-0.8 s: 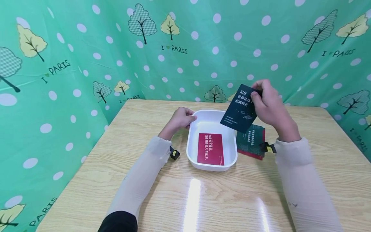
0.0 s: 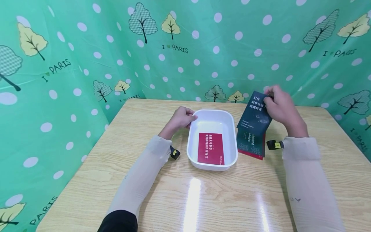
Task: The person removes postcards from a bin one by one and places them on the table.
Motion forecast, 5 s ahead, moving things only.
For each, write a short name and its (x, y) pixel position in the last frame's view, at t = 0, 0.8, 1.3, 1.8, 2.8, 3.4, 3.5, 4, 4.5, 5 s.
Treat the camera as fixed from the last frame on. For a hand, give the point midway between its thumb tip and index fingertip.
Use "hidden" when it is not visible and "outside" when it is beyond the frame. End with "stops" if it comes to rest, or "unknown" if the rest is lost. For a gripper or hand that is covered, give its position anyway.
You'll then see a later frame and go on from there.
dark green postcard with small text: (256, 113) (253, 132) (252, 135) (251, 137) stops
right hand: (265, 93) (252, 114) (248, 123) (248, 125) (247, 127) (244, 118) (242, 116) (228, 115) (214, 124) (208, 138)

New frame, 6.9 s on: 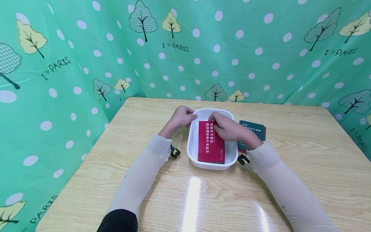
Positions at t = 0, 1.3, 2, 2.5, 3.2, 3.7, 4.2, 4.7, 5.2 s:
red postcard with white text: (212, 142) (239, 100) (258, 98) (258, 115) (252, 132) (252, 136) stops
right hand: (209, 124) (251, 84) (271, 82) (265, 95) (253, 118) (252, 125) (252, 126) (250, 125) (238, 112)

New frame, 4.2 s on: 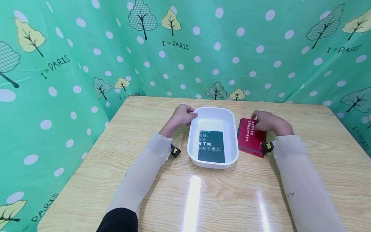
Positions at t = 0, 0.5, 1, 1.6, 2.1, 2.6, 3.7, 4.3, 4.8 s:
dark green postcard reading 有了你: (211, 146) (211, 146) (211, 146) (211, 146) (211, 146) (211, 147) (210, 142) (211, 139) (214, 124)
right hand: (252, 125) (251, 123) (239, 110) (218, 118) (208, 135) (208, 143) (207, 133) (208, 120) (217, 108)

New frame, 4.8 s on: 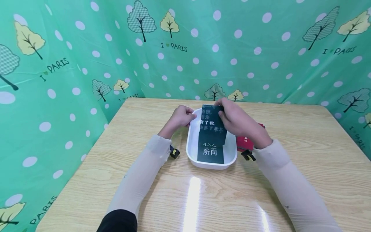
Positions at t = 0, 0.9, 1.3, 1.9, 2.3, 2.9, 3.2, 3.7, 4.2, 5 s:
dark green postcard reading 有了你: (213, 125) (235, 103) (249, 101) (257, 113) (255, 123) (251, 130) (250, 134) stops
right hand: (215, 109) (246, 86) (262, 82) (266, 92) (261, 105) (254, 117) (253, 122) (250, 125) (250, 126) (245, 116)

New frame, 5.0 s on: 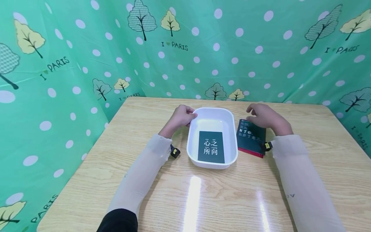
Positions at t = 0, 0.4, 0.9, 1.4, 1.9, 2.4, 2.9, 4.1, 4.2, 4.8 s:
dark green postcard reading 心之所向: (211, 147) (211, 147) (211, 147) (211, 147) (211, 147) (212, 147) (212, 143) (214, 125) (214, 123) (226, 110)
right hand: (246, 115) (235, 112) (219, 118) (208, 131) (207, 138) (208, 142) (208, 137) (215, 110) (216, 108) (234, 93)

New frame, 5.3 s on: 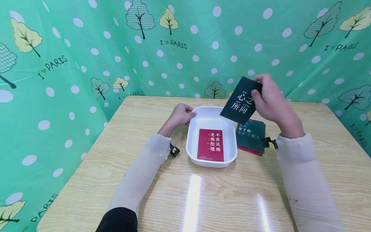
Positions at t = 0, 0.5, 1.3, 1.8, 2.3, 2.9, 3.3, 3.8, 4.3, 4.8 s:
dark green postcard reading 心之所向: (242, 101) (254, 102) (253, 124) (251, 132) (250, 134) stops
right hand: (253, 83) (267, 84) (258, 104) (254, 113) (252, 117) (250, 121) (250, 121) (249, 121) (246, 115) (234, 110)

